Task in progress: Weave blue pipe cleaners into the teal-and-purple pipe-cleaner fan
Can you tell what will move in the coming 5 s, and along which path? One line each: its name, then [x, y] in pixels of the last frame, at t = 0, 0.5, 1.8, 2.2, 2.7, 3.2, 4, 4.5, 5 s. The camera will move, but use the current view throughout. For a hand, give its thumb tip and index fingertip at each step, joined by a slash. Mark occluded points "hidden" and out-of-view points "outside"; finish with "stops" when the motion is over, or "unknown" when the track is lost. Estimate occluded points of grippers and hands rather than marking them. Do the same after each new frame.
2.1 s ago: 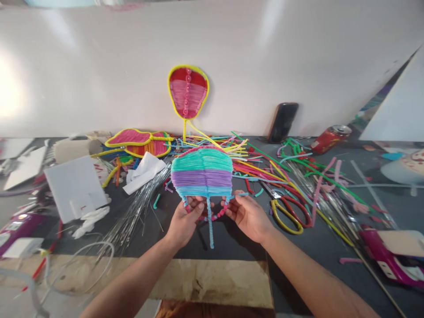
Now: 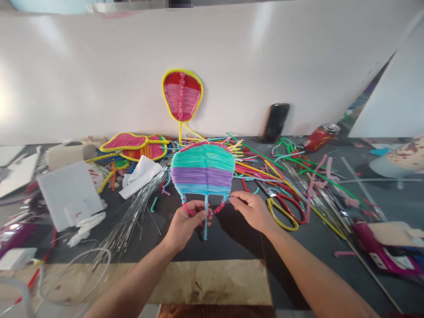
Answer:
teal-and-purple pipe-cleaner fan: [203, 179] [209, 182] [215, 213] [216, 210] [217, 212] [214, 211] stops
left hand: [208, 211]/[208, 208] [210, 213]/[208, 211] [199, 204]/[199, 189] [223, 222]/[221, 193] [225, 223]/[221, 193] [174, 250]/[172, 227] unknown
right hand: [231, 198]/[228, 201] [228, 202]/[225, 205] [238, 192]/[230, 187] [228, 203]/[221, 190] [231, 200]/[223, 192] [263, 184]/[253, 176] [248, 197]/[239, 189] [243, 192]/[236, 186] [241, 186]/[235, 181]

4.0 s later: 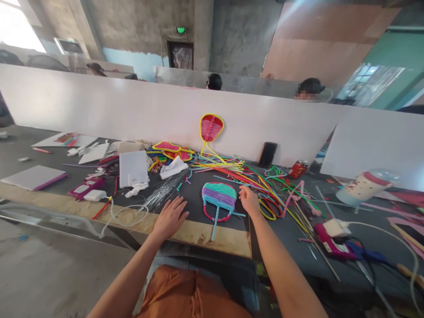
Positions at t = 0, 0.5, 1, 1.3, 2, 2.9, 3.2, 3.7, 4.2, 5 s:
teal-and-purple pipe-cleaner fan: [219, 199] [219, 199] [219, 199] [219, 199] [221, 199] [209, 195] stops
red-and-yellow-handled scissors: [266, 205] [266, 205] [266, 205] [266, 205] [266, 205] [266, 205] [266, 205] [265, 201] [264, 198] [250, 194]
right hand: [244, 191]/[239, 187] [241, 188]/[237, 186] [240, 185]/[236, 183] [242, 186]/[238, 184] [241, 190]/[236, 189] [235, 199]/[233, 201] [235, 199]/[233, 200] [251, 191]/[249, 193] [269, 201]/[267, 196] [246, 194]/[246, 186]

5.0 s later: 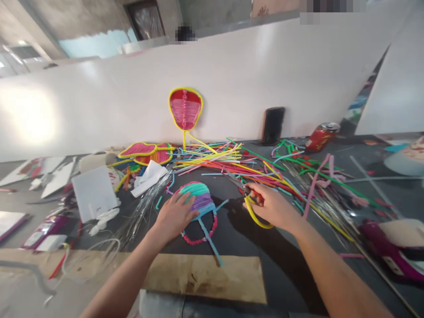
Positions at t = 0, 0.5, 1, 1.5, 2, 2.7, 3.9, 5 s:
teal-and-purple pipe-cleaner fan: [197, 205] [187, 218] [182, 219] [187, 225] [190, 226] [190, 222] [201, 227] [199, 224]
red-and-yellow-handled scissors: [253, 199] [251, 215] [245, 211] [235, 213] [233, 213] [256, 195] [267, 197] [267, 197]
left hand: [196, 212]/[196, 200] [205, 205]/[211, 203] [202, 203]/[203, 199] [201, 204]/[213, 180] [205, 204]/[216, 175] [206, 202]/[215, 180] [224, 215]/[225, 213] [225, 216]/[226, 222]
right hand: [247, 203]/[245, 188] [252, 219]/[247, 209] [244, 220]/[239, 205] [235, 227]/[229, 207] [232, 226]/[226, 204] [254, 199]/[251, 184] [226, 213]/[231, 221] [227, 223]/[226, 225]

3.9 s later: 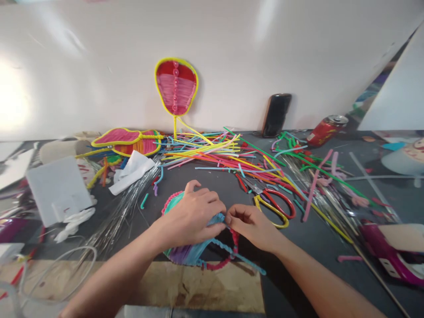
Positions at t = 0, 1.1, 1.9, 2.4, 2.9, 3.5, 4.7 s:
teal-and-purple pipe-cleaner fan: [193, 231] [193, 229] [205, 209] [206, 203] [206, 208] [208, 207] [211, 227]
left hand: [222, 221]/[222, 218] [224, 223]/[225, 229] [193, 182]/[193, 163] [216, 234]/[216, 201] [207, 215]/[206, 194] [209, 222]/[208, 196] [198, 205]/[203, 192]
right hand: [224, 218]/[229, 226] [226, 232]/[224, 233] [234, 203]/[229, 205] [240, 200]/[234, 195] [234, 206]/[227, 206] [236, 202]/[228, 194] [270, 153]/[269, 155]

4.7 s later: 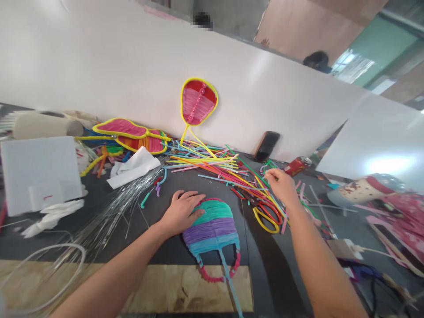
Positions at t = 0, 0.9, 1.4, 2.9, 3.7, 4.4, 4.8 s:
teal-and-purple pipe-cleaner fan: [211, 232] [211, 231] [211, 231] [212, 230] [210, 197] stops
red-and-yellow-handled scissors: [265, 212] [266, 213] [277, 208] [281, 209] stops
long light-blue pipe cleaner: [229, 183] [229, 183] [229, 183] [256, 190] [274, 208] [259, 214] [254, 215]
left hand: [202, 210]/[206, 198] [202, 209]/[205, 197] [202, 209]/[205, 198] [206, 210]/[211, 200] [206, 200]/[213, 189] [189, 198]/[188, 191] [194, 210]/[191, 189]
right hand: [266, 175]/[263, 176] [272, 220]/[265, 205] [278, 214]/[277, 206] [254, 193]/[246, 188] [271, 208]/[268, 205] [246, 213]/[238, 214] [239, 213]/[234, 214]

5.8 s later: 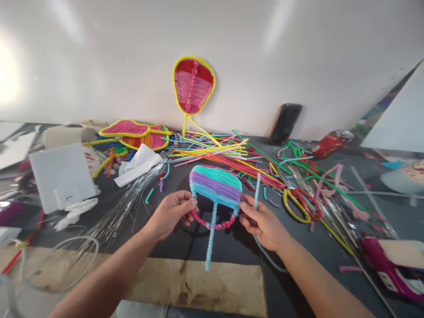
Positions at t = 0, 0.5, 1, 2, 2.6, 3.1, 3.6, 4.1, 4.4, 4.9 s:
teal-and-purple pipe-cleaner fan: [215, 192] [228, 189] [226, 192] [224, 193] [222, 196] [221, 196] [220, 220] [212, 214] [213, 213] [214, 201]
long light-blue pipe cleaner: [256, 225] [259, 225] [256, 226] [256, 226] [256, 224] [260, 223] [263, 224] [274, 209] [279, 216] [277, 225]
left hand: [198, 201]/[194, 207] [202, 205]/[201, 211] [201, 214]/[198, 219] [202, 215]/[201, 223] [200, 201]/[201, 211] [200, 201]/[197, 212] [200, 201]/[206, 193] [191, 202]/[195, 199] [198, 226]/[205, 230] [204, 218]/[209, 216]
right hand: [240, 203]/[238, 201] [246, 203]/[248, 207] [243, 204]/[244, 207] [242, 204]/[242, 207] [248, 199]/[247, 210] [253, 197]/[248, 208] [247, 203]/[243, 206] [257, 203]/[251, 202] [257, 208]/[245, 203] [243, 219]/[241, 225]

